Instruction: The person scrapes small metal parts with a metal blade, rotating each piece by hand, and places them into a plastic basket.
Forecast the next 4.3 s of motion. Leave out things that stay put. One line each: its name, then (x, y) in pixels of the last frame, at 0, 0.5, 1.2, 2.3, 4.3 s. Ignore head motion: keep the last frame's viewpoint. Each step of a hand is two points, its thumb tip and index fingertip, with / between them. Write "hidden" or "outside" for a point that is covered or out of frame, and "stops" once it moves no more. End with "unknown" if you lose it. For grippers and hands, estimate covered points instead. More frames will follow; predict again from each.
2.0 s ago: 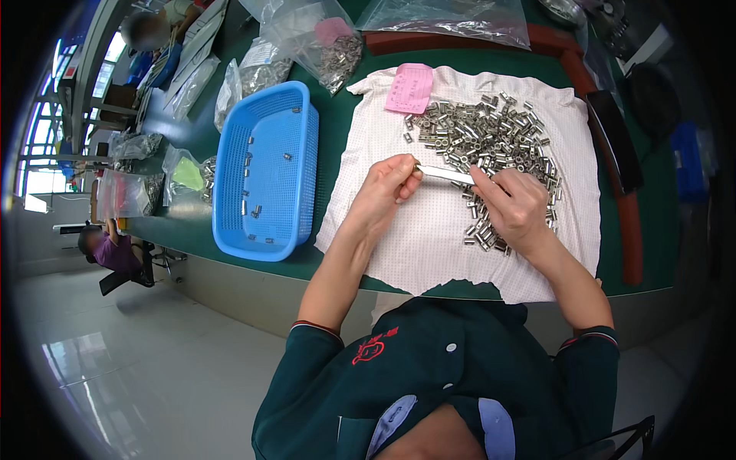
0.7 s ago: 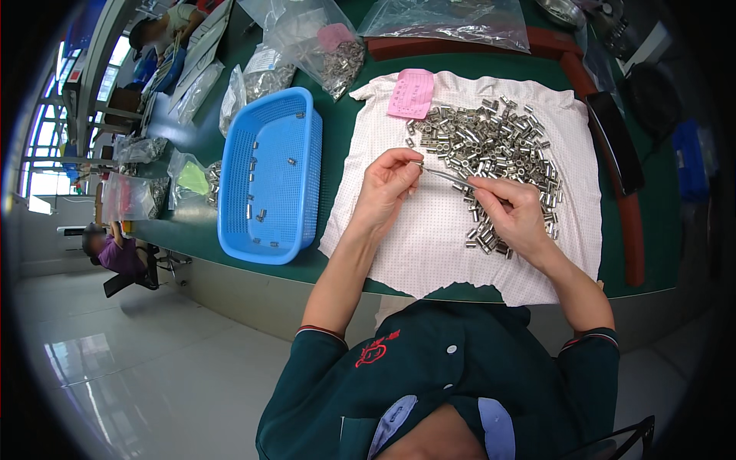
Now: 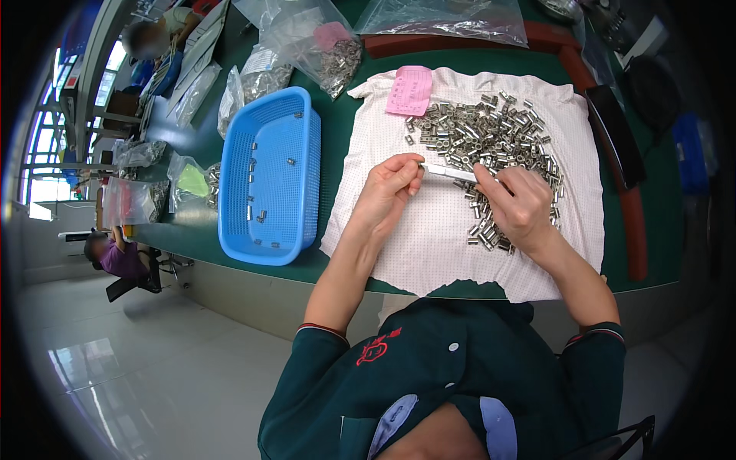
left hand: (415, 165)/(422, 159) (415, 162)/(422, 156) (413, 159)/(419, 152) (404, 153)/(413, 161) (408, 153)/(418, 171)
right hand: (485, 185)/(478, 167) (480, 192)/(475, 176) (476, 196)/(469, 180) (483, 189)/(478, 172) (476, 191)/(472, 175)

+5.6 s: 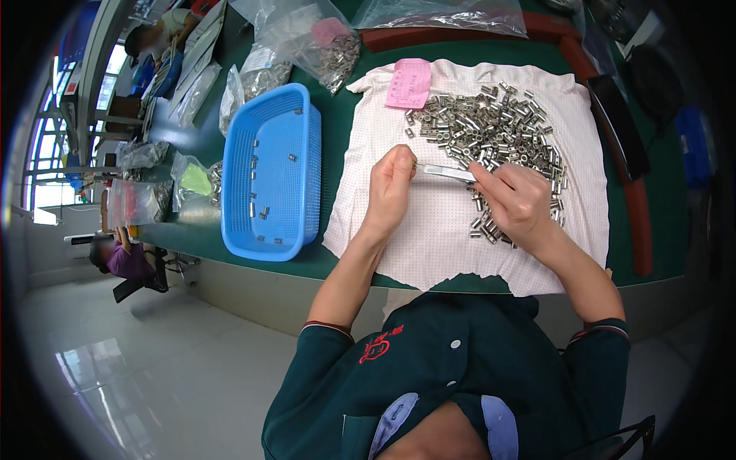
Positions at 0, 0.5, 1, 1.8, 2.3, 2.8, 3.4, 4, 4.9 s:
metal scraping blade: (452, 172) (452, 174) (462, 159) (462, 193) (460, 184) (502, 167) (529, 84) (545, 58) (560, 66)
small cylindrical metal part: (414, 166) (415, 165) (412, 166) hidden hidden (389, 142) hidden hidden hidden
left hand: (406, 148)/(411, 174) (405, 147)/(415, 174) (407, 143)/(403, 183) (391, 155)/(387, 152) (389, 152)/(384, 149) (398, 142)/(387, 142) (396, 77)/(389, 69) (399, 77)/(394, 62) (435, 96)/(430, 100)
right hand: (483, 184)/(476, 166) (479, 187)/(472, 173) (486, 178)/(482, 158) (480, 200)/(481, 190) (487, 191)/(486, 185) (509, 166)/(510, 161) (553, 115)/(554, 106) (565, 88)/(568, 82) (581, 96)/(581, 90)

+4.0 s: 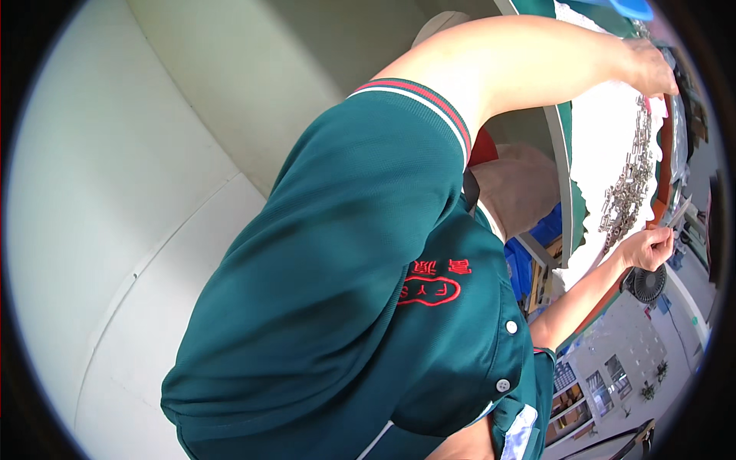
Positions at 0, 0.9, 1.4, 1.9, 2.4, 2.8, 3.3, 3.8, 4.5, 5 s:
metal scraping blade: (679, 214) (664, 216) (664, 208) (695, 235) outside outside outside outside outside outside
left hand: (661, 97)/(666, 94) (655, 127)/(651, 120) (651, 128)/(650, 122) (683, 163)/(682, 158) outside (312, 1)/(315, 9) (329, 21)/(326, 21) (340, 15)/(337, 14) (315, 1)/(320, 6) (329, 9)/(344, 17)
right hand: (667, 228)/(666, 227) (653, 232)/(653, 230) (655, 225)/(651, 222) (687, 247)/(685, 237) outside outside outside outside outside outside

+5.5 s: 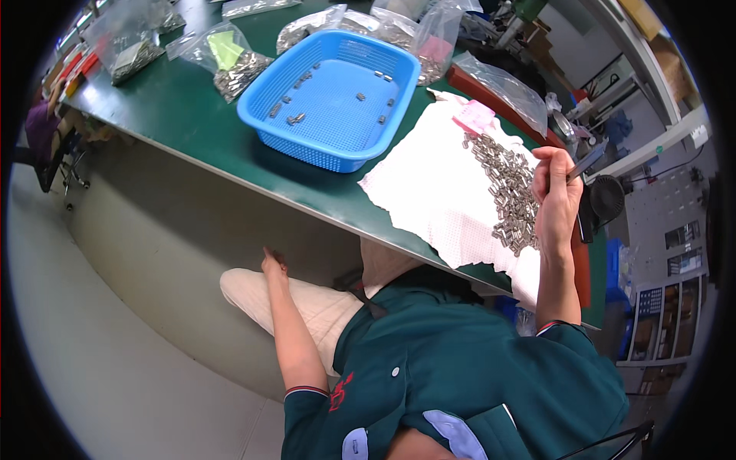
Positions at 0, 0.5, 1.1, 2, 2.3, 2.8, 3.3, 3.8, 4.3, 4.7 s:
metal scraping blade: (584, 163) (570, 174) (557, 165) (549, 213) (551, 208) (543, 205) (534, 203) (532, 193) stops
small cylindrical metal part: (281, 263) (300, 276) (483, 126) hidden hidden hidden hidden hidden hidden hidden
left hand: (263, 245)/(274, 254) (295, 262)/(296, 264) (484, 117)/(479, 122) (471, 143)/(471, 136) (465, 132)/(465, 129) (456, 122)/(455, 121) (442, 127)/(441, 128) (440, 122)/(437, 123) (438, 124)/(435, 126) (440, 129)/(439, 132)
right hand: (559, 151)/(532, 154) (574, 183)/(574, 177) (564, 173)/(564, 176) (550, 216)/(557, 200) (552, 214)/(559, 196) (545, 211)/(550, 191) (539, 211)/(547, 199) (539, 206)/(545, 196) stops

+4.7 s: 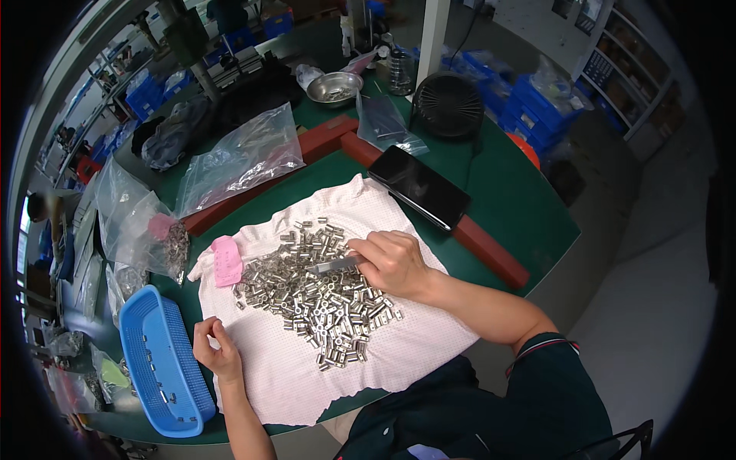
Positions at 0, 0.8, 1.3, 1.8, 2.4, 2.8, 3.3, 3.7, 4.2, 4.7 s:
metal scraping blade: (337, 264) (324, 279) (336, 265) (345, 268) (352, 242) (320, 281) (282, 322) (282, 324) stops
small cylindrical metal part: hidden hidden hidden hidden (256, 315) (260, 318) (254, 325) (260, 327) stops
left hand: (214, 320)/(216, 321) (204, 320)/(205, 321) (222, 329)/(223, 331) (243, 341)/(240, 343) (245, 312)/(254, 310) (251, 319)/(258, 312) (249, 327)/(256, 321) (254, 327)/(260, 320) (255, 330)/(262, 323) (251, 328)/(265, 328)
right hand: (359, 254)/(356, 247) (356, 269)/(349, 257) (361, 257)/(356, 246) (367, 256)/(363, 248) (366, 243)/(361, 234) (347, 285)/(339, 276) (312, 319)/(297, 312) (316, 321)/(301, 314) (322, 321)/(298, 316) (320, 322)/(294, 317)

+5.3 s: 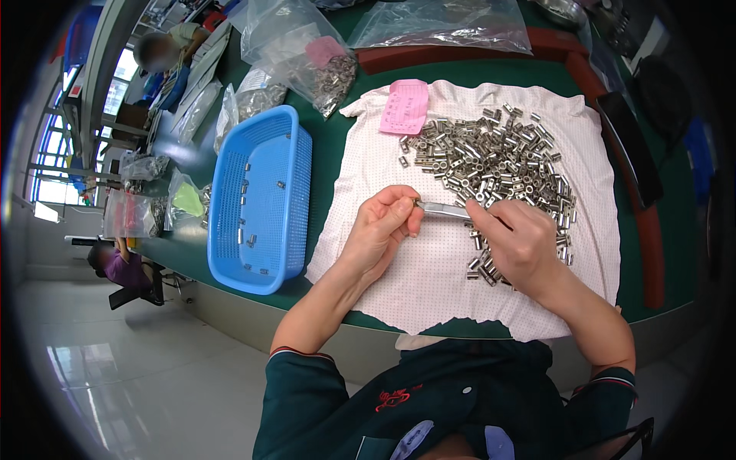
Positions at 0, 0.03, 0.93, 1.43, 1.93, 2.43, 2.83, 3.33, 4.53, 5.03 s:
metal scraping blade: (446, 210) (446, 210) (444, 207) (444, 210) (453, 197) (478, 176) (491, 177) (493, 176) (487, 187) (474, 203)
small cylindrical metal part: (416, 202) (415, 203) (404, 200) (404, 204) (406, 214) (393, 200) (416, 202) (403, 203) hidden (426, 212)
left hand: (409, 198)/(417, 195) (408, 199)/(417, 196) (399, 198)/(405, 194) (398, 202)/(404, 198) (399, 203)/(408, 210) (395, 202)/(396, 196) (405, 195)/(417, 196) (393, 187)/(400, 195) (411, 198)/(416, 199) (431, 220)/(431, 209)
right hand: (493, 224)/(473, 204) (494, 225)/(474, 204) (485, 223)/(470, 203) (480, 225)/(468, 205) (499, 219)/(483, 193) (515, 203)/(506, 178) (522, 197)/(518, 175) (520, 194)/(517, 170) (514, 201)/(507, 180) (506, 216)/(497, 195)

